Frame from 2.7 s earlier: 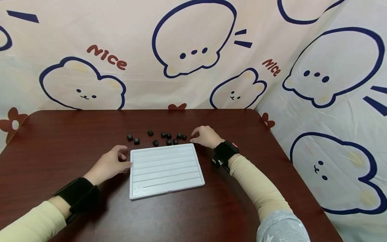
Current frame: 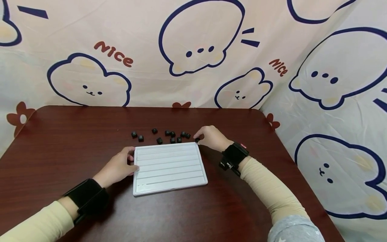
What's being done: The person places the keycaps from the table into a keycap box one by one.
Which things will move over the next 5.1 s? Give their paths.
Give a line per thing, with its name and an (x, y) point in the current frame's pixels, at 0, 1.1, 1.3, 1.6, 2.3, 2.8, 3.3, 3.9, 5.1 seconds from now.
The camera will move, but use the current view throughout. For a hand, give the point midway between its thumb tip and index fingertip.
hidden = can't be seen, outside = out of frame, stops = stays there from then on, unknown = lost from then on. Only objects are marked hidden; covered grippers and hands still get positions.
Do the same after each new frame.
black keycap: (197, 140) (183, 150) (180, 151) (174, 155) (163, 157) (156, 159) (151, 159) (145, 161) (141, 161)
right hand: (202, 141) (189, 152) (185, 154) (179, 156) (169, 159) (161, 161) (157, 162) (151, 163) (148, 162)

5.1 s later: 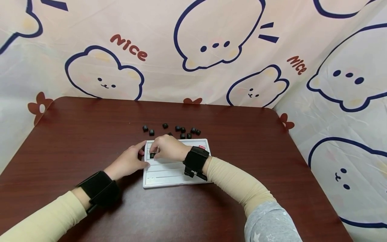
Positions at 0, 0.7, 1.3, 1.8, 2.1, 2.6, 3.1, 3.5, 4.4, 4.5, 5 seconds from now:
right hand: (159, 157) (156, 156) (156, 157) (157, 157) (158, 156) (161, 152) (178, 144) (193, 136) (202, 132) stops

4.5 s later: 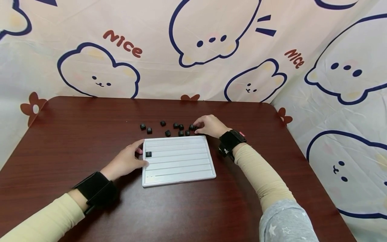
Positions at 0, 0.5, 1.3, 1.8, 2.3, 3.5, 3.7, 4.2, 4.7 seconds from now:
black keycap: (197, 128) (196, 129) (195, 131) (186, 136) (177, 140) (162, 150) (161, 151) (159, 153) (155, 154)
right hand: (201, 129) (202, 130) (201, 133) (192, 138) (182, 142) (168, 152) (166, 154) (164, 156) (161, 155)

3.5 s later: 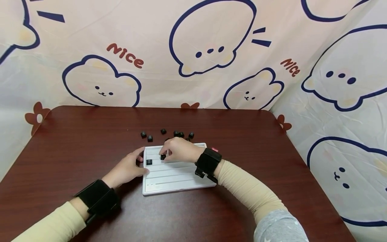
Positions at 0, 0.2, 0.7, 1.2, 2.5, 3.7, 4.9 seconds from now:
black keycap: (163, 157) (161, 158) (159, 160) (156, 160) stops

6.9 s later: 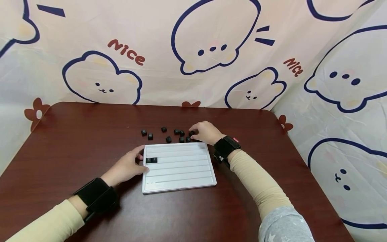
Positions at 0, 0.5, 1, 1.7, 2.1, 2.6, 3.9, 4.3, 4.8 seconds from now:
black keycap: (192, 133) (191, 133) (192, 134) (195, 135) (193, 136) (190, 138) (183, 148) (180, 151) (175, 153)
right hand: (196, 134) (196, 134) (198, 134) (200, 135) (199, 137) (196, 139) (189, 150) (185, 152) (181, 154)

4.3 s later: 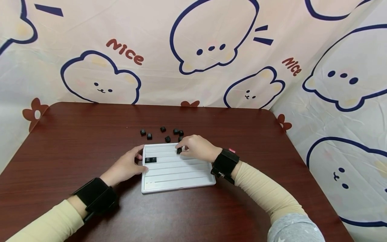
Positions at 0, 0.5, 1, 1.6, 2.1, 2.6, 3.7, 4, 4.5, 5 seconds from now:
black keycap: (179, 151) (174, 152) (169, 155) (164, 156) (162, 156) (160, 158) stops
right hand: (185, 152) (180, 154) (174, 156) (169, 158) (167, 158) (165, 159) (165, 159) (164, 159) (167, 148) (182, 135)

